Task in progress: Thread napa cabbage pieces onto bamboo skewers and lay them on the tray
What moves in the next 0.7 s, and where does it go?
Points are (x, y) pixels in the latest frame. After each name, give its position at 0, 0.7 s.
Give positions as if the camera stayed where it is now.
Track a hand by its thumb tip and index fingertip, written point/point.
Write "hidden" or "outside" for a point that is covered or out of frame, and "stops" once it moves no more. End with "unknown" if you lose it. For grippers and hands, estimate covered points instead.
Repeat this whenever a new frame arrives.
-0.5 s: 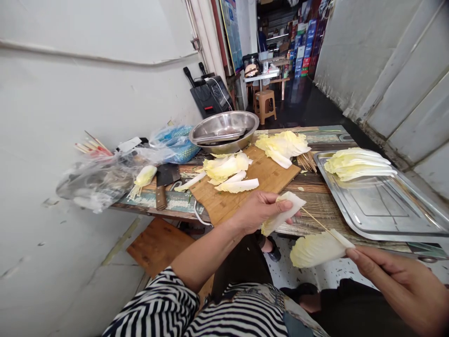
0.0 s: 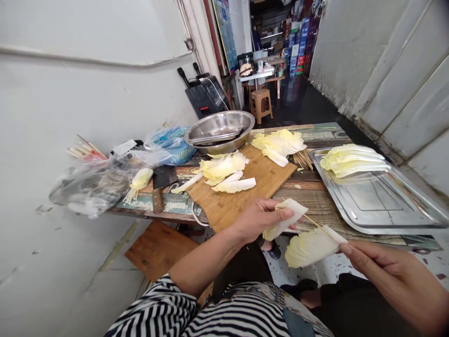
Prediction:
pale napa cabbage piece: (286, 218) (294, 230)
left hand: (297, 212)/(297, 220) (312, 225)/(306, 224)
right hand: (340, 250)/(326, 249) (327, 243)/(324, 259)

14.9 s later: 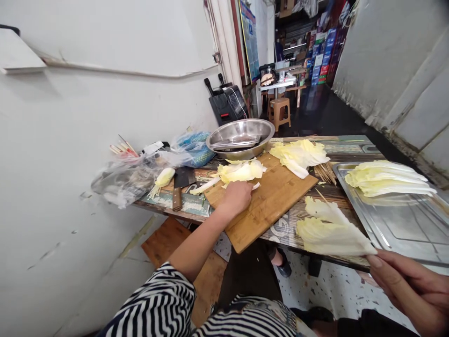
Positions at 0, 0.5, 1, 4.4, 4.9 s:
narrow napa cabbage piece: (251, 187) (283, 203) (288, 207) (298, 208) (301, 208)
left hand: (248, 190)/(249, 192) (290, 197)/(289, 199) (296, 202)/(294, 207) (308, 212)/(301, 224) (312, 211)/(306, 210)

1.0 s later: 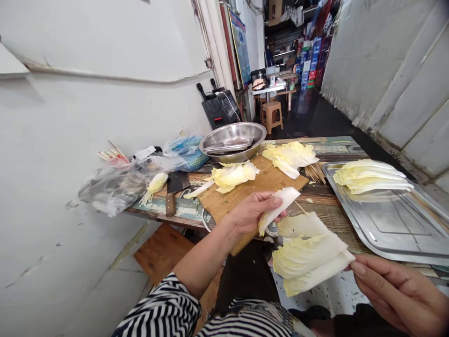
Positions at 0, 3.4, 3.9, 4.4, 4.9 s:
bamboo skewer with napa cabbage: (314, 263) hidden hidden hidden (319, 253)
narrow napa cabbage piece: (279, 207) (288, 208) (290, 207) (289, 213) (295, 209)
left hand: (286, 202)/(285, 207) (296, 211)/(291, 223) (299, 210)/(295, 210) (300, 214)/(294, 220) (302, 211)/(299, 203)

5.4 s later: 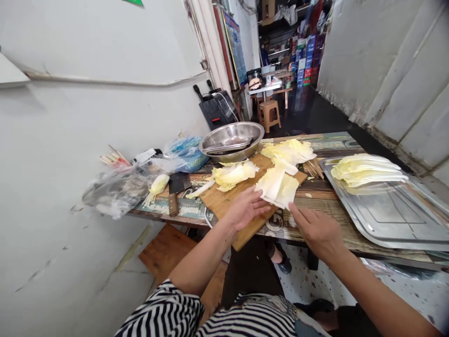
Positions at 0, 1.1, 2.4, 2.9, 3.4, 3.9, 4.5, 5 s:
bamboo skewer with napa cabbage: (281, 188) (274, 193) (268, 186) (268, 186) (268, 186) (268, 186) (266, 183) (265, 194)
short napa cabbage piece: hidden hidden (288, 206) (281, 215) (270, 215) (258, 215) (245, 197) (239, 201)
left hand: (263, 190)/(264, 187) (271, 217)/(266, 209) (274, 214)/(282, 208) (273, 212)/(278, 213) (263, 207)/(267, 209) (252, 215)/(254, 204) (236, 191)/(239, 189) (259, 225)/(259, 206)
right hand: (299, 216)/(291, 207) (294, 231)/(288, 230) (293, 217)/(282, 206) (292, 225)/(285, 218) unknown

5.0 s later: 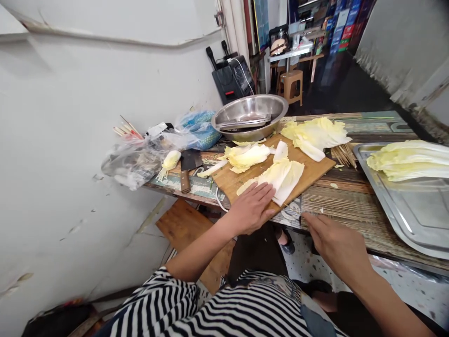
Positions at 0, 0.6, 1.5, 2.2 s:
bamboo skewer with napa cabbage: (285, 180) (285, 180) (284, 183) (284, 203)
left hand: (274, 213)/(275, 192) (274, 214)/(279, 196) (257, 197)/(262, 193) (259, 189)/(263, 180)
right hand: (310, 221)/(304, 217) (304, 215)/(295, 209) (297, 215)/(293, 209) (322, 213)/(314, 201)

